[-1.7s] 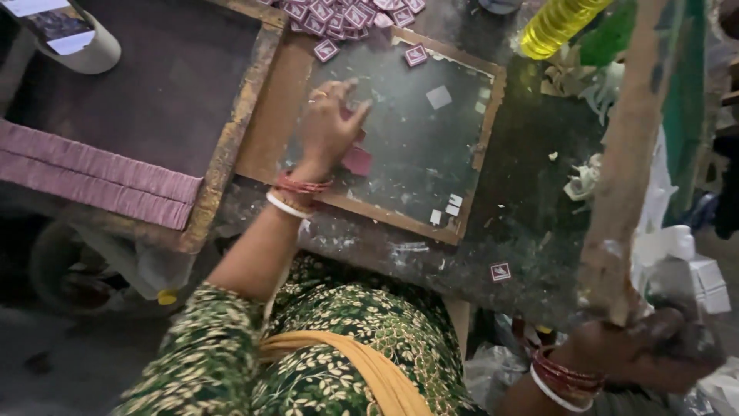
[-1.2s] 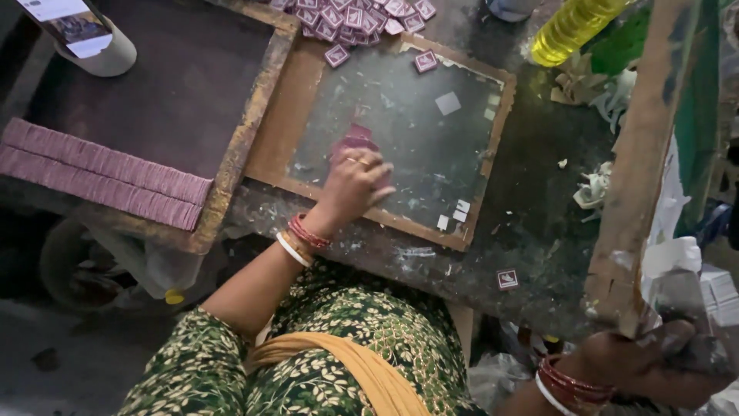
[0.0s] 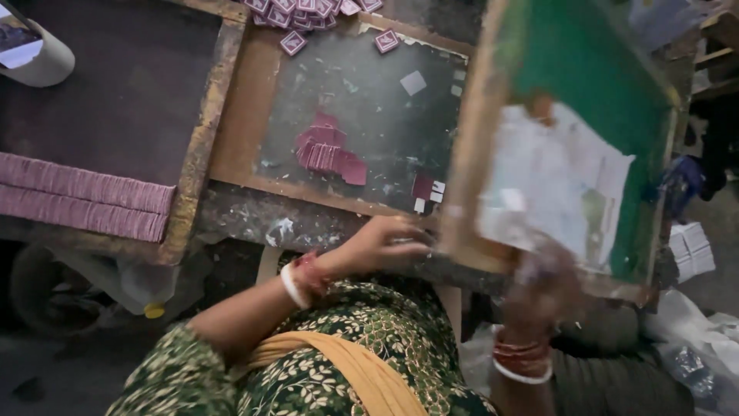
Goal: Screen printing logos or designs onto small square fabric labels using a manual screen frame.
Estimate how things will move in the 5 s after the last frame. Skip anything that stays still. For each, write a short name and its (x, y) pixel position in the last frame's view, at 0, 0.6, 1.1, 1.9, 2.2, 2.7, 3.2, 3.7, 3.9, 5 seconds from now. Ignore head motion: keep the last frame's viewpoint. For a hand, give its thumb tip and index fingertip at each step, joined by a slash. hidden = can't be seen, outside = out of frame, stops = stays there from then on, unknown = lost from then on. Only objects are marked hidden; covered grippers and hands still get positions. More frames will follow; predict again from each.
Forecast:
wooden screen frame with green mesh: (566, 150) (524, 164) (589, 147) (623, 149) (624, 149) (608, 144) (523, 175) (550, 158) (600, 140) (617, 147)
small ink-stained squeegee: (538, 257) (424, 219) (601, 259) (654, 263) (646, 261) (619, 265) (439, 179) (529, 271) (613, 264) (637, 252)
small pink square label: (356, 172) (356, 172) (356, 172) (364, 189) (417, 192) (419, 197) (419, 197) (419, 197) (419, 197) hidden
small pink square label: hidden hidden hidden hidden (351, 179) (351, 179) (351, 179) (351, 179) (351, 179) (422, 193)
left hand: (414, 245)/(419, 237) (379, 252)/(364, 237) (416, 209)/(413, 205) (378, 195)/(376, 190) (415, 207)/(423, 198) (423, 236)/(433, 229) (381, 255)/(365, 239) (415, 289)/(420, 264) (423, 233)/(428, 220) (421, 209)/(427, 201)
right hand: (529, 249)/(530, 238) (428, 227)/(415, 213) (596, 288)/(604, 277) (659, 313)/(676, 310) (651, 314)/(676, 307) (622, 290)/(630, 283) (433, 186)/(432, 177) (483, 263)/(486, 248) (579, 284)/(593, 274) (646, 299)/(664, 297)

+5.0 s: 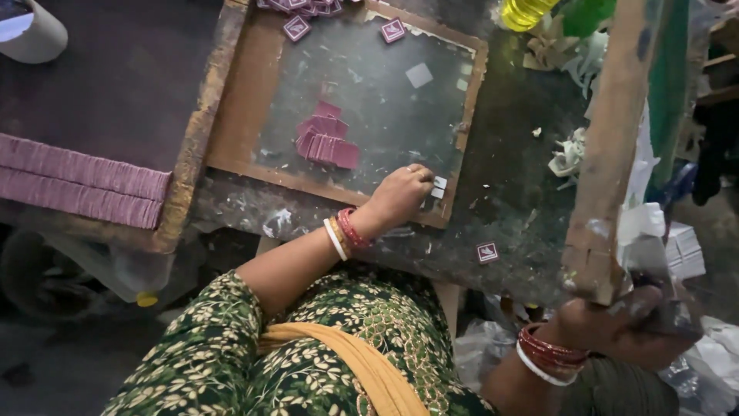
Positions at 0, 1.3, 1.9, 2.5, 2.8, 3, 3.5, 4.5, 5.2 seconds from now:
wooden screen frame with green mesh: (629, 139) (529, 162) (657, 126) (654, 140) (655, 137) (660, 139) (544, 141) (524, 152) (619, 128)
small ink-stained squeegee: (644, 245) (428, 232) (688, 247) (681, 245) (685, 239) (690, 238) (483, 228) (421, 211) (641, 238)
small pink square label: (346, 155) (346, 155) (346, 155) (355, 172) (424, 176) (429, 177) hidden hidden (429, 182)
left hand: (423, 199)/(429, 191) (384, 246)/(373, 232) (421, 157)/(419, 152) (373, 177)/(371, 175) (419, 189)/(427, 185) (425, 192)/(434, 190) (407, 228)/(396, 230) (386, 238)/(370, 223) (423, 150)/(420, 151)
right hand: (652, 291)/(668, 289) (438, 250)/(431, 231) (678, 303)/(706, 295) (673, 300)/(709, 295) (686, 293)/(704, 289) (688, 289)/(702, 285) (497, 232)/(503, 220) (428, 228)/(421, 209) (641, 288)/(659, 280)

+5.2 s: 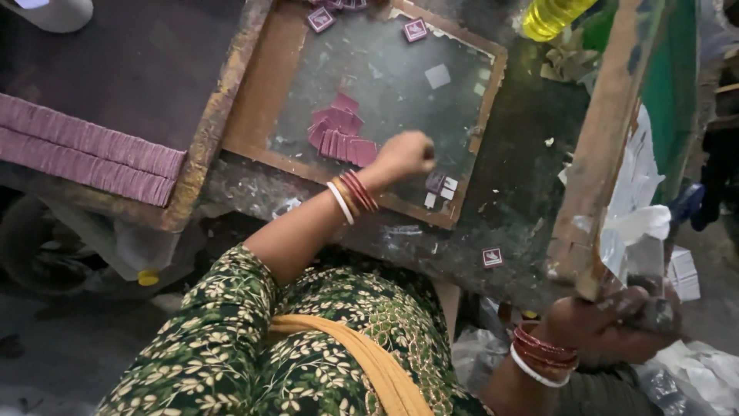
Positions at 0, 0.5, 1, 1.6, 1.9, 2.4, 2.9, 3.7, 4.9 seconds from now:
wooden screen frame with green mesh: (629, 139) (636, 148) (643, 149) (545, 160) (537, 168) (561, 150) (647, 151) (638, 151) (549, 159)
small ink-stained squeegee: (644, 247) (653, 257) (658, 250) (459, 223) (450, 159) (517, 256) (672, 266) (660, 258) (465, 230)
small pink square label: (365, 153) (358, 161) (431, 181) (432, 182) (432, 183) (433, 185) (431, 116) hidden hidden
small pink square label: hidden hidden (363, 157) (363, 157) (363, 157) (363, 157) (391, 167) (433, 183) hidden
left hand: (430, 150)/(428, 151) (377, 166)/(371, 161) (429, 195)/(436, 192) (407, 233)/(394, 225) (383, 239)/(370, 224) (420, 259)/(418, 240) (412, 120)/(407, 113) (432, 197)/(438, 186) (401, 231)/(383, 229)
right hand: (642, 296)/(659, 290) (649, 308)/(668, 311) (661, 298)/(677, 298) (465, 226)/(469, 213) (446, 170)/(444, 158) (501, 247)/(508, 236) (675, 311)/(687, 305) (666, 306)/(679, 304) (477, 229)/(480, 217)

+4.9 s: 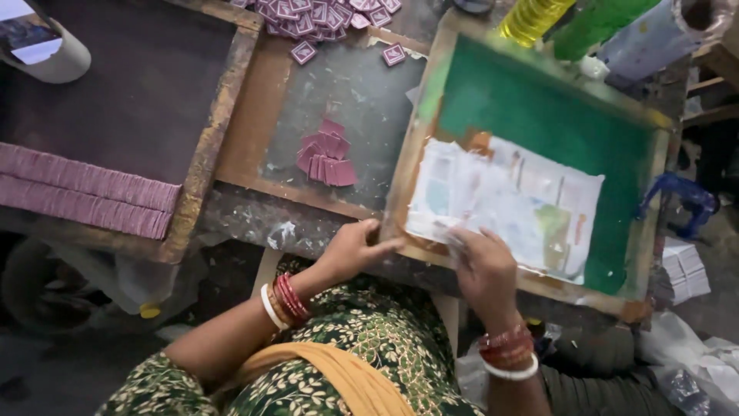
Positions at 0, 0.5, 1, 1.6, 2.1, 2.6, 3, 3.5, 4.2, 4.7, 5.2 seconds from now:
wooden screen frame with green mesh: (531, 168) (523, 165) (595, 152) (624, 161) (618, 158) (604, 155) (525, 174) (525, 168) (640, 153) (627, 163) (599, 154)
small ink-stained squeegee: (455, 243) (420, 223) (603, 259) (647, 276) (638, 264) (607, 254) (445, 208) (441, 251) (677, 266) (651, 269) (616, 260)
small pink square label: (344, 173) (344, 173) (344, 173) (340, 189) (417, 198) (423, 198) hidden hidden hidden hidden hidden
small pink square label: hidden hidden hidden hidden (345, 183) (345, 183) (345, 183) (345, 183) (345, 183) (422, 199) (420, 200)
left hand: (394, 246)/(378, 246) (375, 250)/(362, 237) (420, 214)/(417, 212) (358, 190)/(347, 182) (414, 213)/(419, 207) (421, 241)/(427, 237) (380, 257)/(364, 243) (392, 264)/(381, 250) (359, 117)/(351, 111) (418, 214)/(423, 209) (416, 231)/(416, 228)
right hand: (466, 240)/(469, 228) (421, 233)/(414, 219) (611, 300)/(620, 297) (644, 329)/(669, 320) (640, 315)/(662, 311) (617, 289)/(625, 283) (441, 208)/(442, 198) (443, 257)/(440, 242) (668, 325)/(715, 333) (656, 316)/(663, 325) (622, 298)/(627, 289)

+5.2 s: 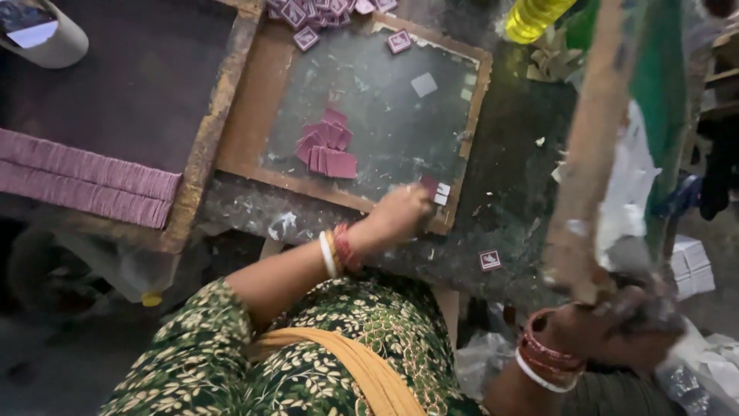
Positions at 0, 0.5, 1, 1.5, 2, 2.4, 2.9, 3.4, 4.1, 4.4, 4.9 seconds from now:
wooden screen frame with green mesh: (618, 144) (535, 170) (535, 160) (656, 138) (651, 147) (669, 154) (654, 155) (660, 151) (642, 149) (645, 149) (549, 160)
small ink-stained squeegee: (629, 254) (451, 169) (455, 244) (684, 258) (678, 269) (696, 276) (682, 261) (685, 258) (643, 249) (662, 252) (467, 234)
small pink square label: (344, 165) (344, 165) (344, 165) (344, 165) (344, 165) (342, 167) (340, 170) (432, 183) (440, 184) (435, 185) (434, 188)
left hand: (422, 220)/(422, 217) (387, 245)/(369, 231) (397, 253)/(382, 237) (425, 175)/(420, 171) (410, 190)/(409, 185) (387, 170)/(385, 143) (355, 179)/(350, 175) (427, 198)/(433, 193) (438, 195)/(441, 190) (434, 204)/(437, 198) (406, 245)/(395, 245)
right hand: (635, 293)/(639, 283) (448, 176)/(450, 167) (457, 246)/(456, 235) (671, 310)/(710, 306) (676, 321)/(719, 323) (686, 327)/(728, 333) (681, 312)/(696, 325) (688, 306)/(698, 309) (650, 288)/(676, 282) (666, 297)/(689, 296) (478, 239)/(480, 228)

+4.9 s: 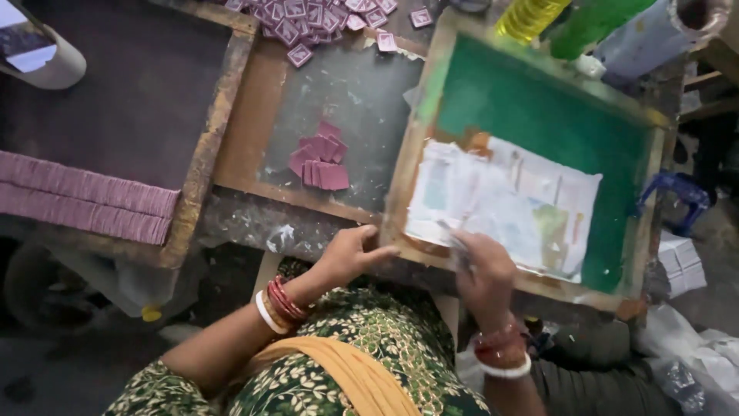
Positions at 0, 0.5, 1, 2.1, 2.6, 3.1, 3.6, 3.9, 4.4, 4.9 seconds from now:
wooden screen frame with green mesh: (529, 168) (521, 169) (585, 152) (626, 163) (621, 176) (619, 177) (610, 165) (529, 165) (516, 163) (608, 152)
small ink-stained squeegee: (455, 240) (420, 224) (591, 271) (650, 279) (644, 278) (640, 275) (621, 261) (453, 243) (415, 215) (622, 262)
small pink square label: hidden hidden hidden (325, 152) (409, 201) (421, 200) stops
left hand: (396, 253)/(386, 254) (374, 257)/(362, 243) (416, 249)/(427, 230) (345, 167)/(343, 158) (402, 218)/(408, 209) (421, 219)/(425, 210) (414, 228)/(420, 225) (397, 240)/(391, 239) (371, 249)/(358, 231) (416, 261)/(423, 253)
right hand: (465, 246)/(467, 235) (425, 237)/(415, 220) (592, 303)/(602, 294) (656, 328)/(671, 324) (651, 325)/(672, 326) (647, 320)/(665, 325) (629, 301)/(641, 295) (456, 247)/(460, 234) (419, 228)/(409, 213) (613, 302)/(620, 293)

